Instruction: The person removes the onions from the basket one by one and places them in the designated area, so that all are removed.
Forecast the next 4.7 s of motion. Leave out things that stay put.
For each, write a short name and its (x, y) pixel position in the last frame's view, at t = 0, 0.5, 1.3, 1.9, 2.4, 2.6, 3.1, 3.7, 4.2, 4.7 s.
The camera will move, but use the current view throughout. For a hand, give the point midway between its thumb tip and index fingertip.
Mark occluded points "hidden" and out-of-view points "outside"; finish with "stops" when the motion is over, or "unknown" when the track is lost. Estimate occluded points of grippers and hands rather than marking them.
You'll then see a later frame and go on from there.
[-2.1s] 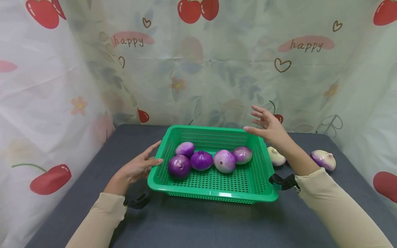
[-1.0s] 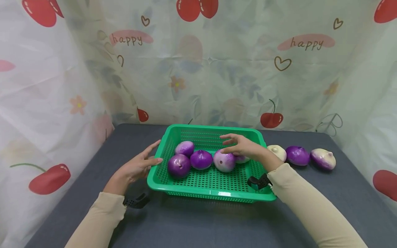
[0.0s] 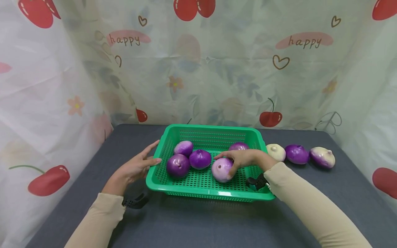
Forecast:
purple onion with pale lilac base: (223, 169) (221, 165) (226, 134) (262, 130) (283, 137) (287, 141) (295, 150) (289, 165) (284, 172) (283, 173)
right hand: (220, 165) (218, 161) (226, 132) (261, 128) (281, 134) (285, 138) (294, 141) (284, 161) (276, 168) (275, 170)

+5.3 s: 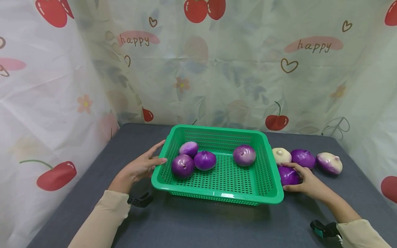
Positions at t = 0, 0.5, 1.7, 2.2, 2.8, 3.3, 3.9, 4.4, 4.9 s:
right hand: (279, 173) (279, 173) (282, 146) (254, 124) (219, 126) (208, 137) (207, 149) (206, 157) (207, 158)

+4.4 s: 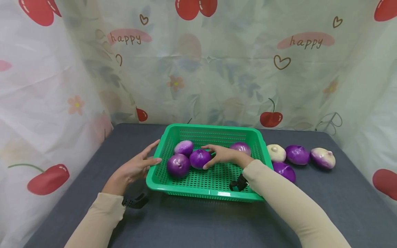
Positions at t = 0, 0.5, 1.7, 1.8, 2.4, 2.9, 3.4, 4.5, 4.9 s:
bright purple onion: (200, 159) (201, 159) (220, 126) (228, 124) (280, 131) (305, 153) (314, 174) (309, 177) (309, 176)
right hand: (202, 155) (203, 156) (223, 127) (230, 124) (281, 130) (302, 150) (312, 169) (308, 172) (308, 171)

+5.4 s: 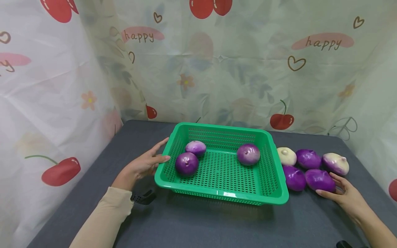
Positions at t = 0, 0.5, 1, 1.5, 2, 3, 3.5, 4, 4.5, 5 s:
large purple and cream onion: (187, 164) (187, 164) (187, 164) (187, 164) (187, 164) (187, 164) (187, 164) (186, 167) (185, 176) (184, 176)
right hand: (320, 177) (320, 177) (320, 176) (326, 158) (300, 125) (205, 133) (187, 145) (186, 158) (187, 172) (187, 172)

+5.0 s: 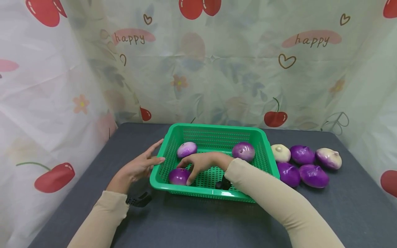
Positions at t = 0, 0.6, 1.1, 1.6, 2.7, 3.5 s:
large purple and cream onion: (180, 177) (185, 164) (203, 147) (226, 145) (288, 147) (335, 156)
right hand: (183, 173) (185, 160) (202, 145) (224, 143) (285, 142) (331, 151)

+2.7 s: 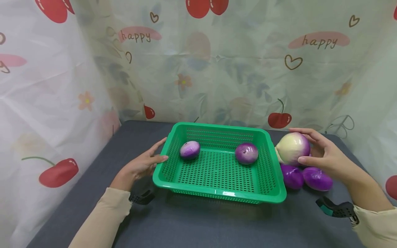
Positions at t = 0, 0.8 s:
large purple and cream onion: (293, 149) (340, 159)
right hand: (290, 144) (336, 154)

